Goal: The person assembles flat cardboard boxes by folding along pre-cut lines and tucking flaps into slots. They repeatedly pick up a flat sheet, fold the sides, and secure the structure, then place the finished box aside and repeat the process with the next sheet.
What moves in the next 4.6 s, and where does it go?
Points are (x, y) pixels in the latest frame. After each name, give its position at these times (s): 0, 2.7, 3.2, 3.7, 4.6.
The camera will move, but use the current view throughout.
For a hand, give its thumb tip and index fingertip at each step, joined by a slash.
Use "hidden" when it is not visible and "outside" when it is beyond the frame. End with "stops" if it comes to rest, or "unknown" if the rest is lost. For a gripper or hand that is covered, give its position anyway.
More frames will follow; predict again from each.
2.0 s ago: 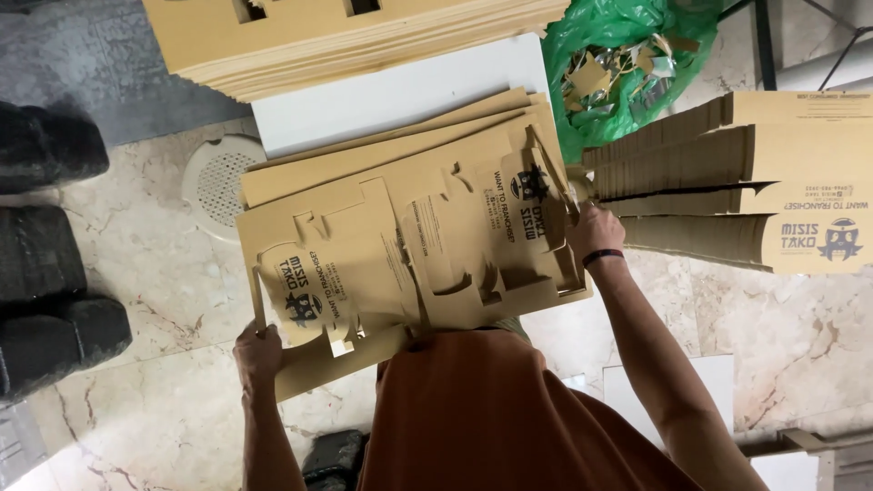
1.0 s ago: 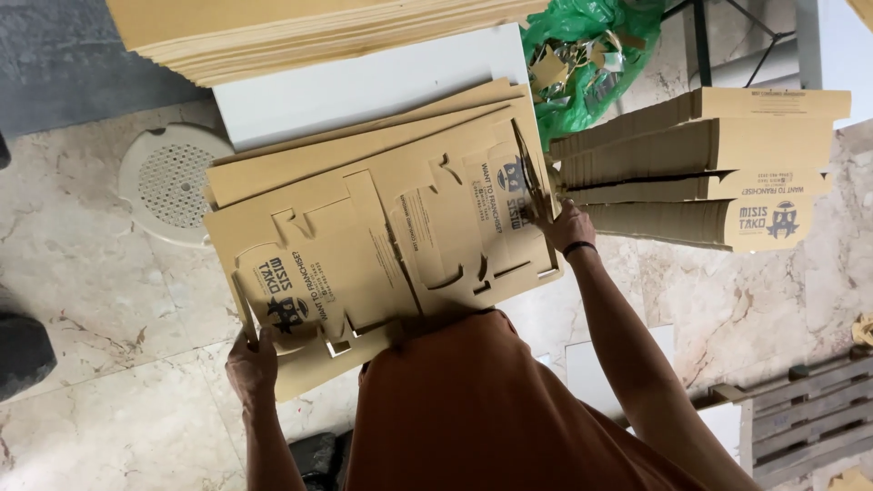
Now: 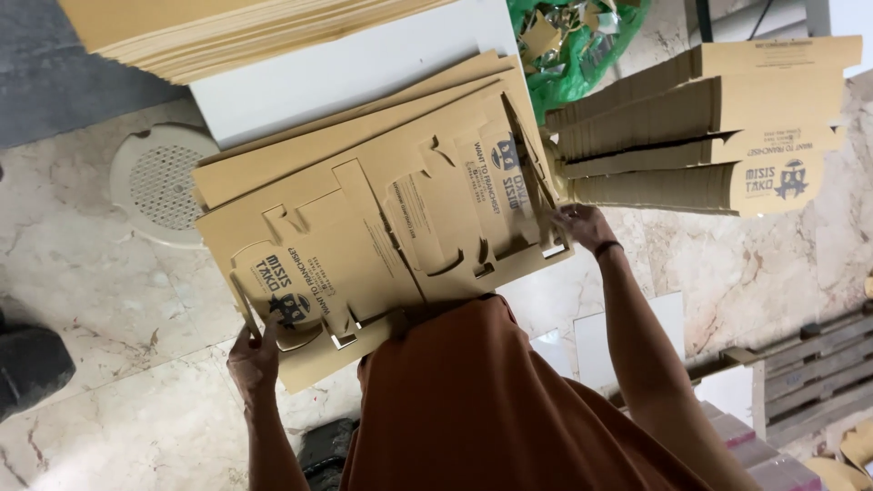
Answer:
cardboard offcut frame: (386, 232) (521, 256) hidden hidden outside
bunch of die-cut box blanks: (393, 232) (356, 226) stops
left hand: (271, 323)/(263, 328) (197, 308)/(175, 290) (107, 212)/(94, 199) outside (188, 48)/outside

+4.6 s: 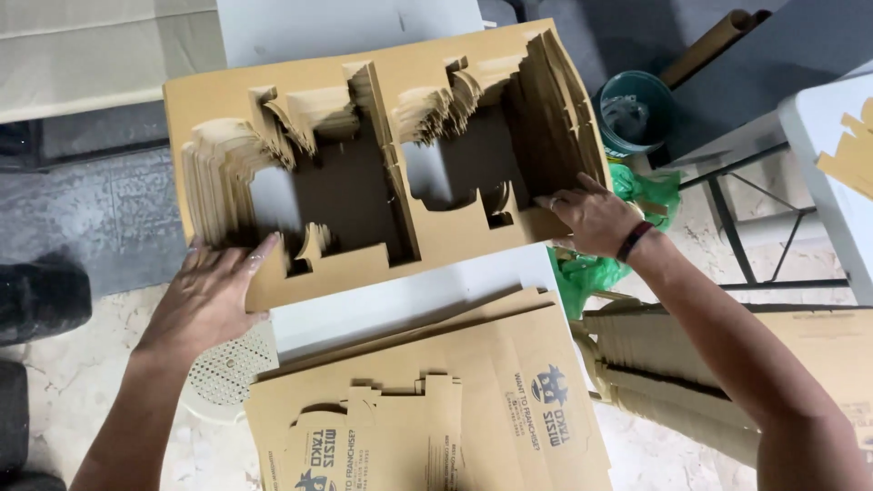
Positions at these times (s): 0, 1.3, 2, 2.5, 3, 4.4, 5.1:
cardboard offcut frame: (389, 164) hidden (360, 134) stops
bunch of die-cut box blanks: (382, 450) (375, 475) outside outside (399, 476) (797, 378) (820, 399)
left hand: (269, 323)/(273, 236) outside (392, 485)/(387, 427) outside outside/(320, 488) (755, 435)/(734, 411) outside
right hand: (550, 248)/(540, 201) (423, 488)/(430, 432) outside outside outside outside (618, 456)/(627, 435)

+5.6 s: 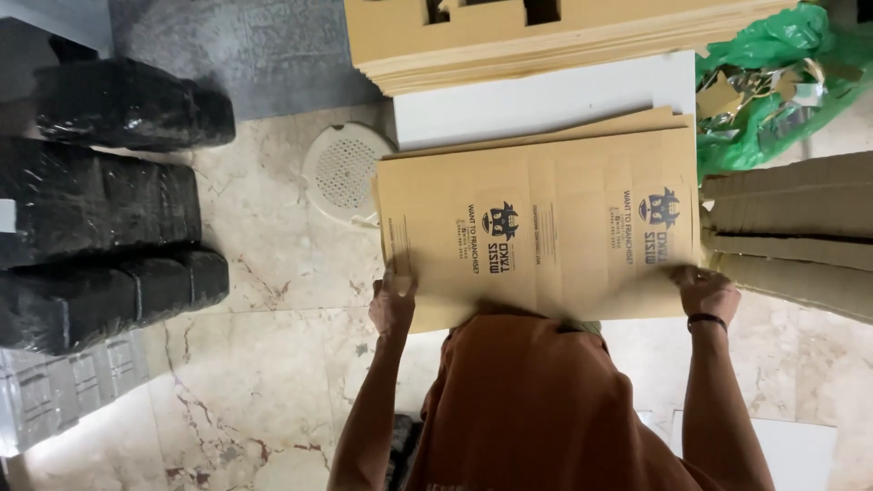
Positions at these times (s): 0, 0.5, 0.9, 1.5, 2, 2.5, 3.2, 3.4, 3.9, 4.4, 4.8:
printed pre-cut cardboard sheet: (539, 229) (520, 226) (520, 232) (520, 230) (529, 235) (533, 236) (552, 259) (545, 253) (525, 236) (524, 233) (534, 221)
left hand: (417, 276)/(390, 261) (417, 276)/(392, 259) (416, 279)/(392, 257) (416, 279)/(392, 258) (416, 286)/(393, 263) (414, 291)/(388, 277) (393, 316)/(391, 306) (397, 324)/(390, 314) (493, 275)/(457, 243) (645, 261)/(615, 207) (644, 262)/(627, 202)
right hand: (683, 268)/(688, 276) (681, 268)/(691, 278) (679, 266)/(696, 273) (687, 265)/(703, 270) (685, 279)/(674, 276) (699, 283)/(669, 281) (672, 318)/(675, 324) (675, 303)/(682, 309) (684, 283)/(686, 285) (650, 281)/(665, 289) (653, 280)/(669, 283)

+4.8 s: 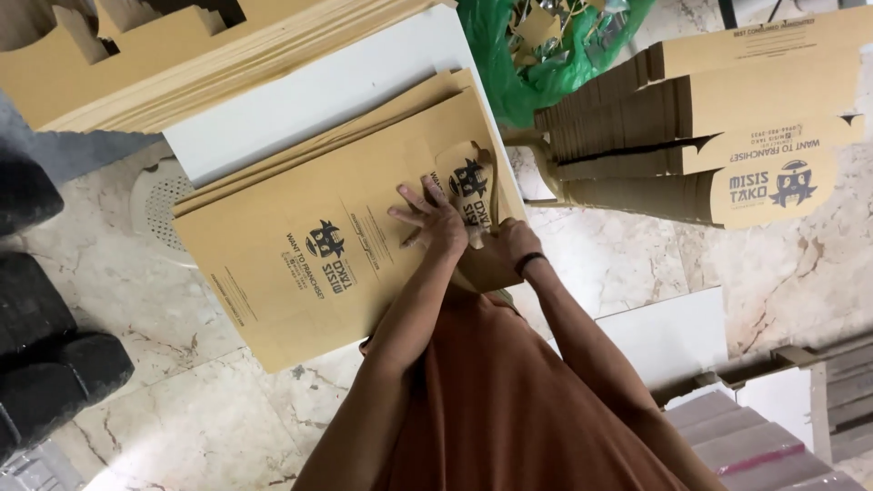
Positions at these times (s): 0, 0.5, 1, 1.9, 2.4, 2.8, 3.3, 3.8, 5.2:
printed pre-cut cardboard sheet: (355, 225) (353, 233) (355, 238) (366, 237) (365, 270) (345, 285) (361, 273) (370, 253) (379, 268)
left hand: (461, 235)/(425, 183) (455, 234)/(432, 180) (454, 235)/(460, 178) (457, 234)/(463, 185) (237, 298)/(198, 296) (232, 360)/(243, 346) (247, 386)/(218, 353) (370, 307)/(400, 272) (388, 284)/(430, 271)
right hand: (484, 244)/(503, 240) (488, 226)/(501, 222) (431, 151)/(457, 153) (494, 241)/(513, 247) (504, 278)/(514, 279) (470, 360)/(477, 357) (506, 289)/(514, 301) (381, 330)/(375, 330) (361, 345)/(366, 338)

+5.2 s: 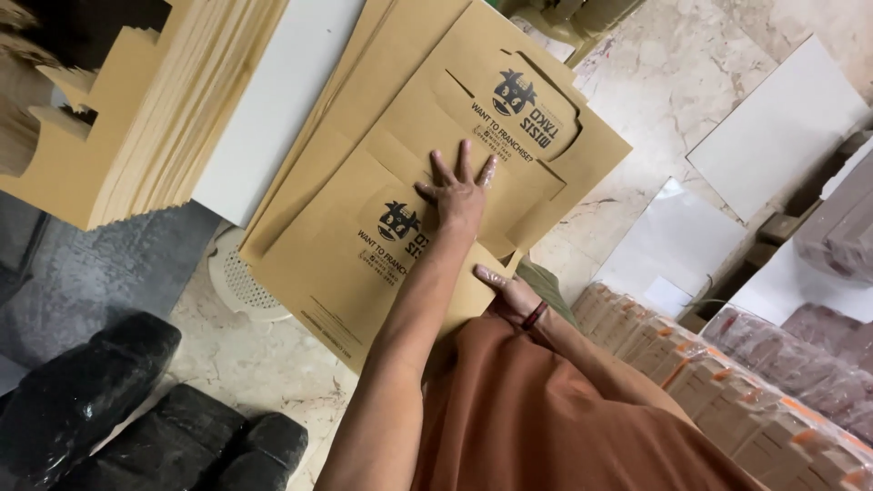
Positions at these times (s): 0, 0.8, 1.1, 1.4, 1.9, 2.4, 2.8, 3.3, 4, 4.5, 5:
printed pre-cut cardboard sheet: (443, 184) (440, 180) (442, 178) (438, 170) (444, 170) (442, 164) (441, 167) (441, 168) (444, 161) (446, 164) (434, 186)
left hand: (461, 195)/(493, 157) (488, 236)/(506, 169) (496, 226)/(506, 171) (498, 214)/(502, 145) (486, 198)/(506, 141) (552, 163)/(508, 95) (528, 162)/(511, 97) (530, 157)/(515, 103) (501, 164)/(522, 124) (499, 172)/(518, 120) (327, 221)/(296, 198)
right hand: (471, 264)/(471, 260) (498, 230)/(505, 236) (510, 217)/(519, 225) (527, 191)/(511, 207) (524, 177)/(517, 194) (532, 172)/(531, 182) (537, 167)/(538, 186) (535, 170)/(536, 186) (570, 118)/(572, 125) (578, 131)/(573, 142) (439, 316)/(454, 311)

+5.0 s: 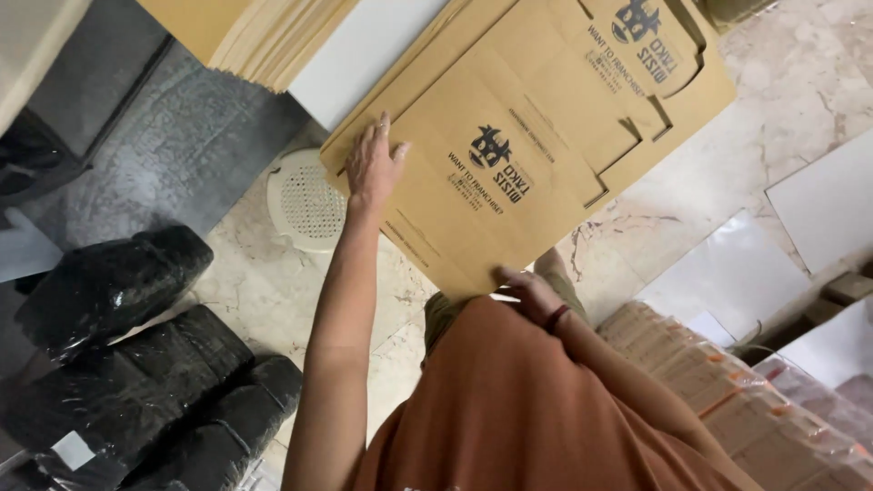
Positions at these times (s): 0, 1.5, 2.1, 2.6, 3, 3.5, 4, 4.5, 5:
left hand: (410, 141)/(387, 109) (462, 278)/(510, 230) (486, 294)/(510, 229) (479, 287)/(513, 227) (475, 276)/(510, 228) (481, 264)/(512, 202) (518, 233)/(520, 175) (531, 235)/(528, 164) (510, 228)/(526, 166)
right hand: (502, 262)/(516, 263) (491, 304)/(490, 305) (505, 301)/(501, 314) (489, 291)/(490, 309) (502, 295)/(494, 295) (524, 263)/(510, 273) (528, 233)/(520, 238) (538, 227)/(524, 241) (546, 230)/(524, 241)

